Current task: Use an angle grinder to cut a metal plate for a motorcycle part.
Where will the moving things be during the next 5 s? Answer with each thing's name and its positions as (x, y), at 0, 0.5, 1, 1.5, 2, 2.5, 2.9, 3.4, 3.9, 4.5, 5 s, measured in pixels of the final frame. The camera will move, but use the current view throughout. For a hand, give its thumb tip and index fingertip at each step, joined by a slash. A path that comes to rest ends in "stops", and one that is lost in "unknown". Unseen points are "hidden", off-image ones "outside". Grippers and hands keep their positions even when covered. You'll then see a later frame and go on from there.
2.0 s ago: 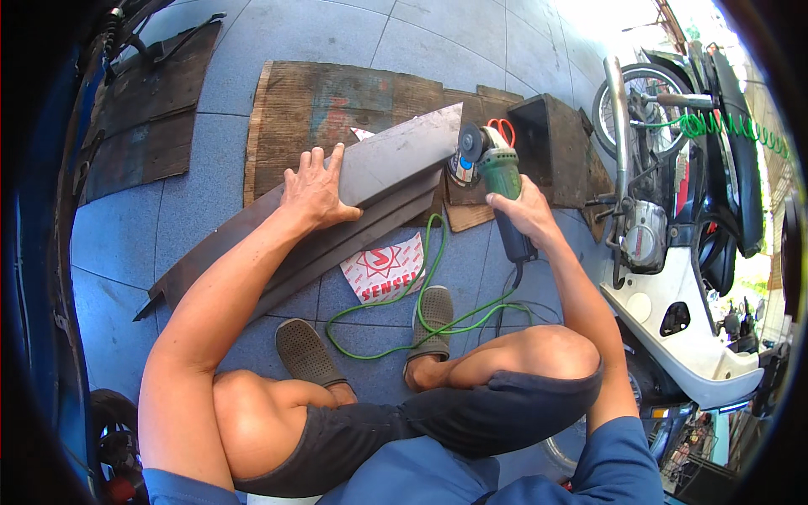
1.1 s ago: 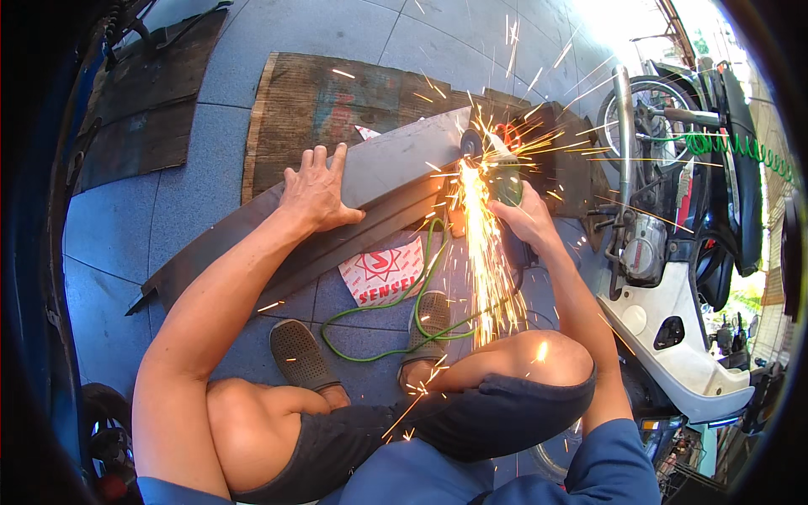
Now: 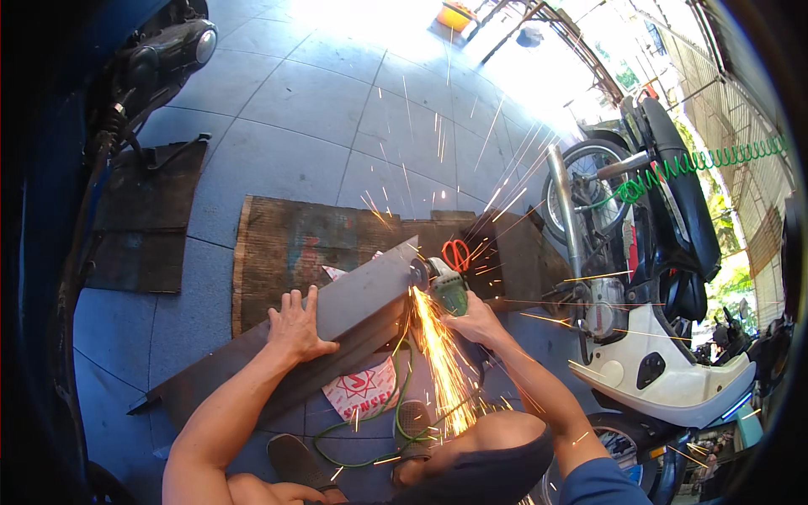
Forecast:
green angle grinder: (451, 295) (456, 293) (453, 293) (458, 287) (450, 288) (452, 280) (451, 281) (450, 279) (449, 275) (448, 270) (444, 268)
right hand: (442, 320)/(455, 296) (445, 317)/(459, 298) (446, 314)/(457, 294) (451, 309)/(458, 293) (448, 309)/(457, 290) (449, 304)/(457, 285) (447, 305)/(455, 288) (445, 304)/(454, 288) (445, 299)/(449, 280) (442, 294)/(448, 278) (441, 292)/(446, 279)

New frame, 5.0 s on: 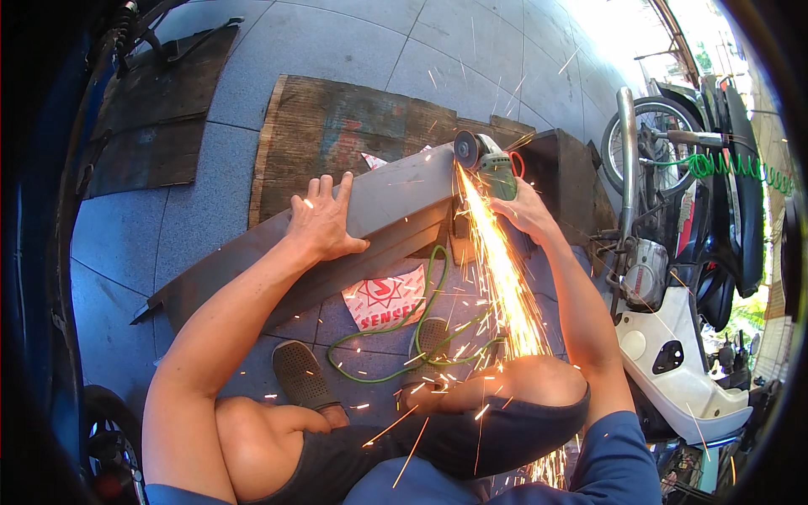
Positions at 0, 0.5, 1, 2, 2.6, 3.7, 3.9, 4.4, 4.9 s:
green angle grinder: (499, 178) (497, 175) (494, 172) (494, 167) (535, 213) (482, 229) (483, 224) (476, 227) (470, 229)
long folded grey metal plate: (319, 234) (319, 233) (319, 233) (319, 233) (323, 229) (298, 257) (300, 260) (295, 270) (295, 271)
right hand: (491, 204)/(498, 191) (489, 199)/(498, 187) (490, 198)/(496, 184) (487, 193)/(495, 185) (525, 234)/(531, 214) (483, 263)/(489, 224) (482, 257)/(489, 219) (477, 259)/(484, 220) (472, 262)/(480, 224)

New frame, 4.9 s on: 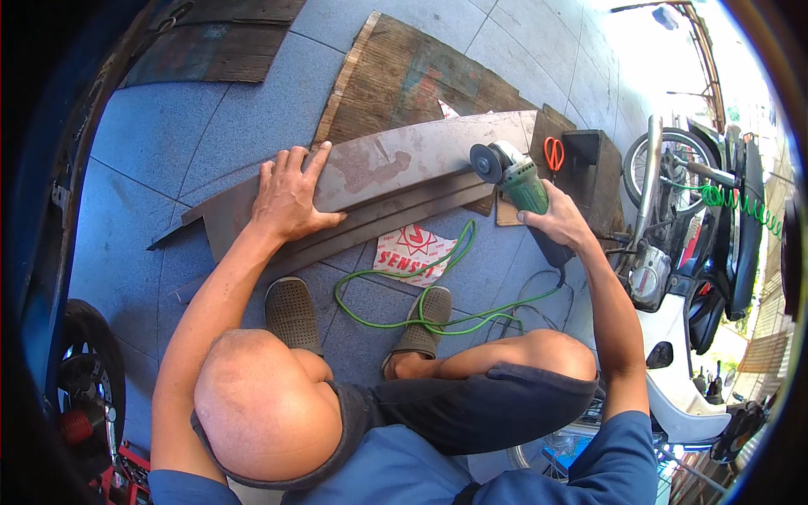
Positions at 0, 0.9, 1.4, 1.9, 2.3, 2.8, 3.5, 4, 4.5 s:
green angle grinder: (525, 189) (526, 186) (525, 185) (523, 184) (525, 179) (523, 176) (517, 169) stops

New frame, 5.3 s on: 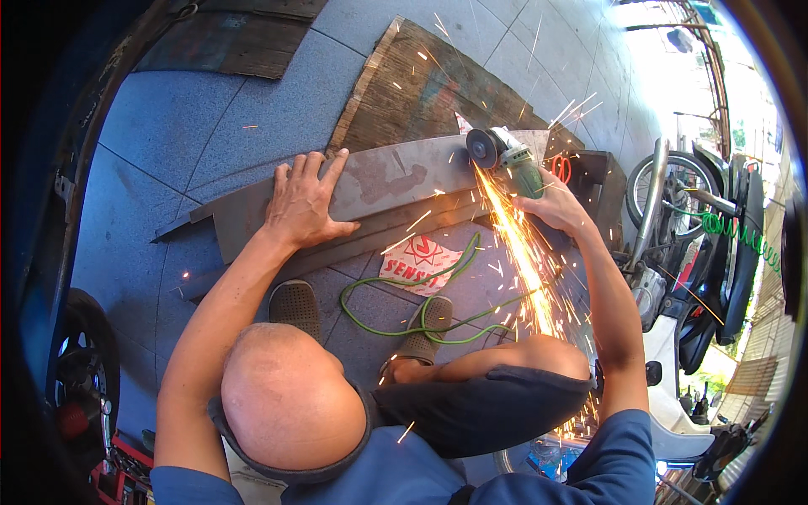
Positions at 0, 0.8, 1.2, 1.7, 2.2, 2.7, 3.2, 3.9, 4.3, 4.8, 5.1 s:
green angle grinder: (523, 173) (520, 167) (518, 165) (517, 167) (515, 157) (591, 192) (622, 291) (603, 337) (603, 337) (596, 218) (563, 184)
long folded grey metal plate: (367, 201) (368, 201) (367, 201) (367, 204) (367, 198) (389, 188) (445, 148) (478, 92) (455, 96) (432, 109) (435, 109)
left hand: (351, 230)/(343, 150) (352, 228)/(344, 150) (352, 230)/(344, 150) (351, 231)/(344, 152) (351, 230)/(346, 151) (365, 221)/(364, 139) (378, 164)/(423, 86) (431, 75)/(494, 47) (399, 55)/(467, 40) (392, 69)/(453, 54) (393, 65)/(452, 53)
right hand: (520, 204)/(527, 177) (516, 196)/(523, 172) (513, 196)/(519, 170) (516, 196)/(522, 168) (515, 184)/(522, 161) (582, 208)/(581, 197) (617, 301)/(610, 290) (600, 348)/(590, 340) (598, 342)/(587, 337) (591, 234)/(589, 218) (561, 201)/(557, 191)

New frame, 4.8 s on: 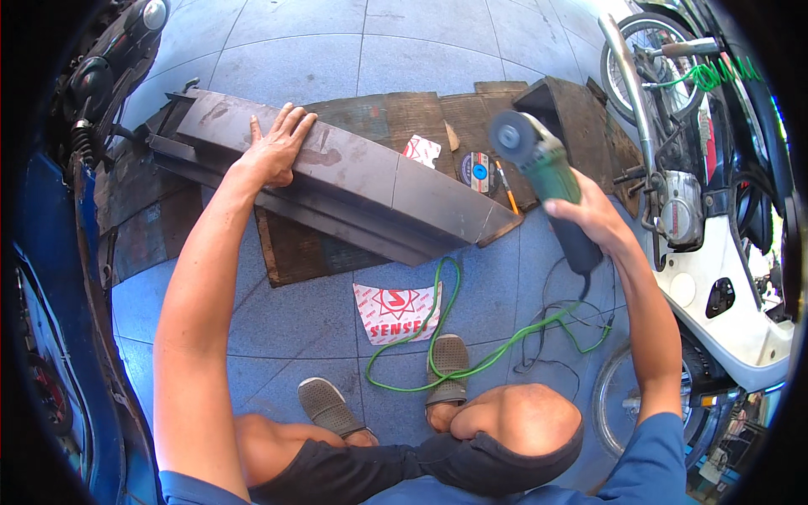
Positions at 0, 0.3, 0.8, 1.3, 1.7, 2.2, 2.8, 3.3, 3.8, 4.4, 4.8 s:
green angle grinder: (553, 181) (500, 161) (574, 187) (513, 166) (477, 155) (470, 153) (466, 150) (467, 147) (468, 144) (461, 144) (469, 139)
right hand: (553, 208)/(549, 182) (502, 187)/(502, 169) (568, 199)/(566, 196) (499, 185)/(500, 171) (472, 179)/(480, 165) (468, 178)/(474, 161) (468, 177)/(471, 158) (467, 175)/(472, 156) (466, 175)/(470, 156) (464, 174)/(468, 155) (468, 167)/(471, 152)

